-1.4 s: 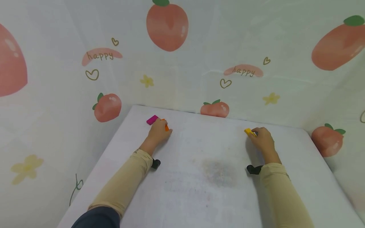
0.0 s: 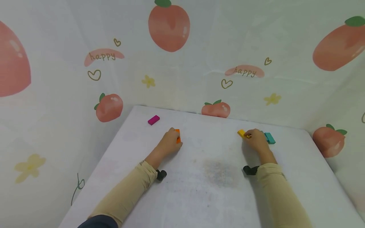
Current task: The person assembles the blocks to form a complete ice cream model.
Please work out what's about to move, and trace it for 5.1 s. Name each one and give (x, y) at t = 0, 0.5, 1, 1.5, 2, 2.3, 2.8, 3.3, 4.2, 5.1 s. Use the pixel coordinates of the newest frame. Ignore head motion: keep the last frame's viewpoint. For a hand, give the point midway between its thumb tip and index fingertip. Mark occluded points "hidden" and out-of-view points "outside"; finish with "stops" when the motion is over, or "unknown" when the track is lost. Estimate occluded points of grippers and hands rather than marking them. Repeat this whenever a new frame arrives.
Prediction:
orange block: (178, 136) (188, 146) (193, 152) (198, 158) (201, 163) (203, 165) (204, 168) stops
yellow block: (244, 134) (235, 136) (228, 137) (221, 140) (212, 144) (207, 146) (203, 151) (202, 155) stops
left hand: (179, 143) (188, 155) (193, 162) (198, 169) (201, 174) (203, 177) (205, 179) stops
right hand: (245, 137) (236, 140) (230, 141) (222, 144) (213, 148) (209, 150) (206, 155) (205, 157) (204, 159) (206, 155)

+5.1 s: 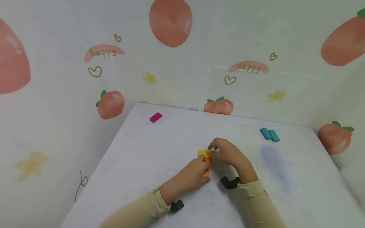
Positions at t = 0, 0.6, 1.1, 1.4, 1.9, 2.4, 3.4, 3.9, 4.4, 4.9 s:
blue block: (266, 134) (266, 134) (266, 134) (265, 132) (265, 132) (261, 132) (230, 134) (217, 137) (209, 143) (206, 147)
left hand: (208, 178) (208, 174) (204, 157) (202, 155) (202, 155) (202, 155) (202, 155) (202, 155) (202, 150) (202, 151)
right hand: (208, 152) (234, 142) (254, 133) (266, 132) (268, 135) (264, 136) (232, 137) (220, 141) (212, 146) (208, 150)

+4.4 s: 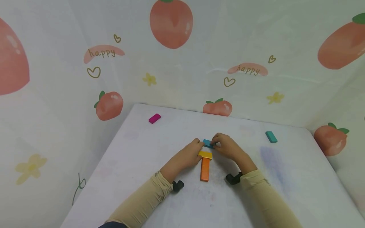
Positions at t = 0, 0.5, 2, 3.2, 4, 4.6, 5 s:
teal block: (271, 137) (271, 137) (271, 137) (264, 135) (239, 133) (223, 136) (214, 137)
right hand: (211, 147) (208, 151) (245, 135) (266, 137) (241, 137) (225, 139) (217, 141)

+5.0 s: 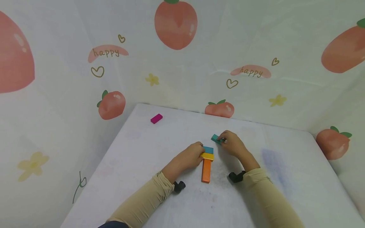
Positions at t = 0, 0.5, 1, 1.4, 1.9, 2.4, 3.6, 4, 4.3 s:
teal block: (216, 139) (212, 141) (209, 143) stops
right hand: (218, 143) (214, 145) (210, 146) (209, 147) (208, 148) (211, 157) stops

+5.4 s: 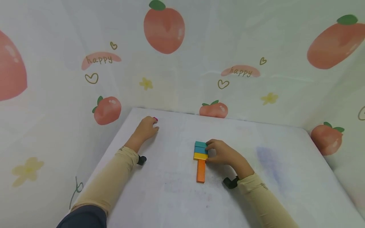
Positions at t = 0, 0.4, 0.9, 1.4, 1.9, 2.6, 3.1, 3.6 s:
magenta block: (155, 120) (153, 121) (156, 121) (169, 124) (183, 127) (198, 135) (201, 138) (202, 139)
left hand: (154, 126) (148, 125) (151, 125) (163, 126) (178, 130) (194, 137) (197, 139) (197, 141)

